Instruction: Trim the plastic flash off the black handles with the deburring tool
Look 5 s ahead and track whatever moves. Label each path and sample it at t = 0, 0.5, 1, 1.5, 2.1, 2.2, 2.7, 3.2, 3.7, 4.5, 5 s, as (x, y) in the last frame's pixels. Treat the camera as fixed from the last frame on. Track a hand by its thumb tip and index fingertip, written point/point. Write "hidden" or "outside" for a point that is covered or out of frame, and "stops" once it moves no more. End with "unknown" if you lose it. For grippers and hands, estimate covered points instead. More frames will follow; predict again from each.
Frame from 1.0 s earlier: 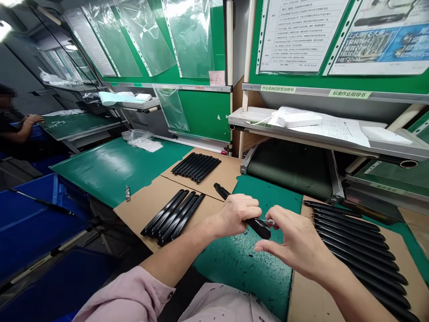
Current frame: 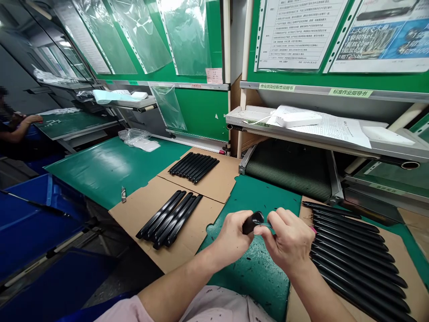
long black plastic handle: (252, 222) (249, 217) (233, 205) (229, 201) (205, 175) (206, 175) (219, 178) (236, 194) (237, 196) (251, 213) (259, 215)
pink deburring tool: (288, 229) (271, 226) (253, 247) (265, 239) (282, 237) (283, 234) (287, 227) (279, 231) (280, 238) (290, 182) (300, 192)
left hand: (253, 230)/(245, 232) (254, 230)/(249, 231) (233, 186)/(240, 190) (228, 185)/(234, 188) (228, 196)/(223, 176) (233, 201)/(227, 180) (230, 188)/(232, 176) (237, 181)/(243, 183) (232, 181)/(241, 188) (250, 196)/(259, 211) (256, 206)/(265, 221)
right hand: (256, 229)/(273, 234) (251, 221)/(260, 227) (238, 241)/(239, 239) (231, 255)/(249, 252) (251, 232)/(250, 230) (249, 230)/(250, 229) (251, 228)/(257, 230) (241, 259)/(260, 243) (257, 240)/(255, 231) (276, 176)/(277, 170) (285, 185)/(286, 178)

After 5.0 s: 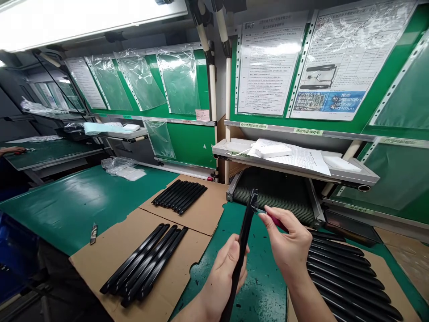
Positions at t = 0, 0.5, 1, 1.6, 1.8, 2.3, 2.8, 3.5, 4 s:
long black plastic handle: (242, 248) (246, 252) (218, 237) (193, 245) (192, 247) (184, 268) (198, 263) (226, 258) (212, 228)
pink deburring tool: (276, 221) (283, 218) (273, 247) (227, 296) (214, 311) outside (252, 289) (265, 258) (251, 248)
left hand: (238, 238)/(248, 254) (257, 272)/(253, 271) (222, 234)/(231, 236) (201, 232)/(205, 231) (200, 239)/(201, 238) (197, 254)/(196, 253) (202, 285)/(209, 267) (163, 308)/(195, 276) (194, 233)/(197, 223)
right hand: (263, 215)/(264, 208) (267, 209)/(274, 221) (274, 242)/(263, 241) (211, 290)/(214, 298) outside/(199, 297) outside (231, 279)/(236, 272) (261, 223)/(257, 224) (250, 217)/(247, 218)

